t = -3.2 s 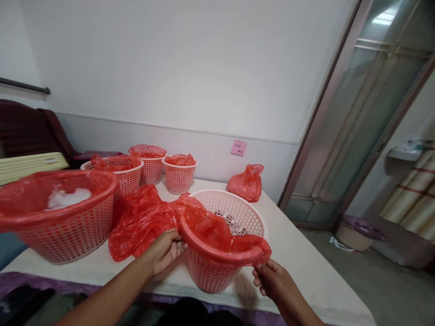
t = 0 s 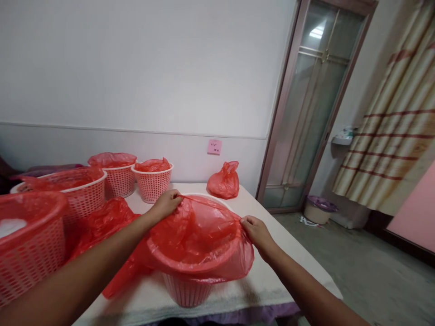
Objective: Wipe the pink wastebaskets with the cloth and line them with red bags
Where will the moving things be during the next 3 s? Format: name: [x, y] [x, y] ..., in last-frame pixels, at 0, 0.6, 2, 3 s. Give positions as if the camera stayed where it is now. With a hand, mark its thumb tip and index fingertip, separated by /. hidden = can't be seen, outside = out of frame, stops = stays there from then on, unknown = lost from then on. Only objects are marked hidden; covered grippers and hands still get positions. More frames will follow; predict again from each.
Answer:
red plastic bag liner: [198, 239] [197, 238] [197, 257] [200, 252]
left hand: [183, 199]/[180, 203] [187, 195]/[184, 198] [192, 196]/[189, 201] [194, 192]/[187, 199]
right hand: [241, 219]/[242, 228] [239, 220]/[239, 225] [228, 206]/[231, 216] [229, 201]/[231, 207]

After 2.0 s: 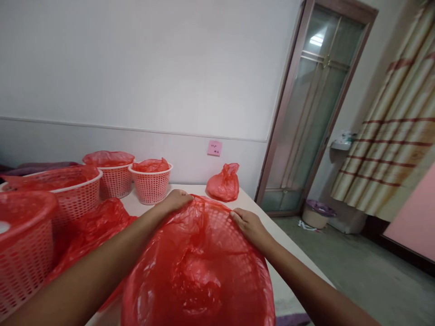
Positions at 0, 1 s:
right hand: [231, 211]/[234, 222] [231, 206]/[233, 211]

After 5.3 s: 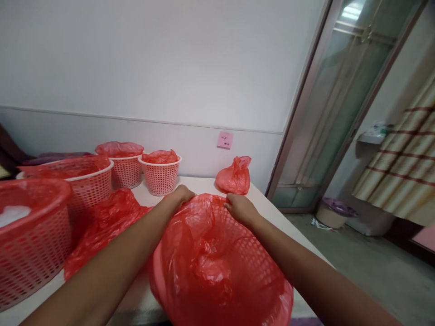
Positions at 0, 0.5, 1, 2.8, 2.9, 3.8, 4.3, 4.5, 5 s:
pink perforated wastebasket: [217, 264] [221, 263] [221, 261] [220, 261] [221, 260] [207, 248] stops
red plastic bag liner: [217, 261] [219, 258] [219, 258] [218, 258] [219, 257] [210, 229] [208, 225] [203, 228] [205, 230]
left hand: [198, 197]/[194, 201] [183, 202]/[171, 209] [172, 212]/[172, 215] [174, 213]/[182, 213] [167, 214]/[179, 218] [164, 219]/[167, 214] [163, 213]/[165, 212] [157, 219]/[162, 214] [156, 244]/[159, 238]
right hand: [226, 204]/[228, 207] [228, 204]/[230, 207] [227, 204]/[230, 207] [227, 203]/[231, 206] [230, 203]/[233, 206] [255, 206]/[249, 213] [252, 235]/[253, 236] [242, 242]/[244, 247] [266, 245]/[263, 243]

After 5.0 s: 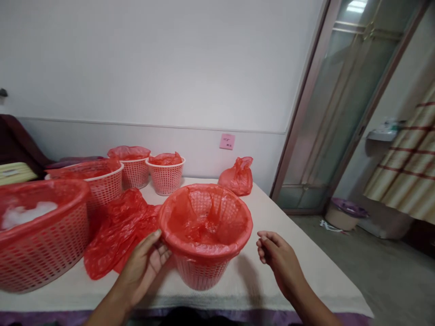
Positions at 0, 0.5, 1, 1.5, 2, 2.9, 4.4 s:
pink perforated wastebasket: [204, 238] [205, 238] [204, 238] [201, 237] [200, 240] [214, 245] [236, 258]
red plastic bag liner: [205, 222] [206, 222] [206, 222] [201, 230] [200, 238] [214, 242] [236, 256]
left hand: [162, 233]/[165, 228] [179, 253]/[176, 259] [173, 226]/[171, 240] [166, 241]/[167, 245] [165, 255]/[163, 257] unknown
right hand: [260, 236]/[258, 235] [243, 240]/[239, 227] [244, 240]/[240, 227] [246, 251]/[237, 233] [267, 253]/[259, 243] [277, 261]/[263, 258] [279, 278]/[275, 275]

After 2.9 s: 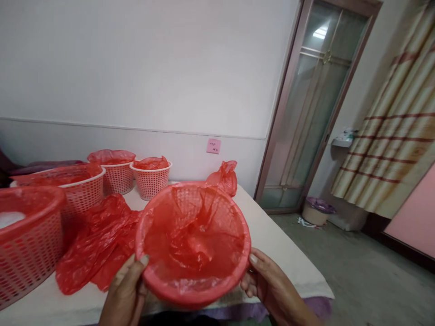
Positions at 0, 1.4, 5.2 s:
pink perforated wastebasket: [193, 244] [210, 256] [232, 188]
red plastic bag liner: [193, 242] [209, 254] [235, 177]
right hand: [246, 253]/[237, 253] [249, 269]/[247, 267] [227, 212]/[229, 205]

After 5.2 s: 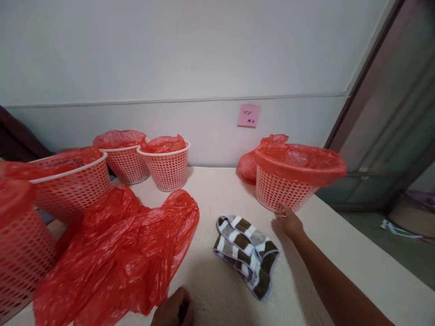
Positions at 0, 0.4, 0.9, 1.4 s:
right hand: [277, 218]/[278, 205] [259, 264]/[258, 251] [240, 302]/[232, 284] [237, 293]/[233, 285]

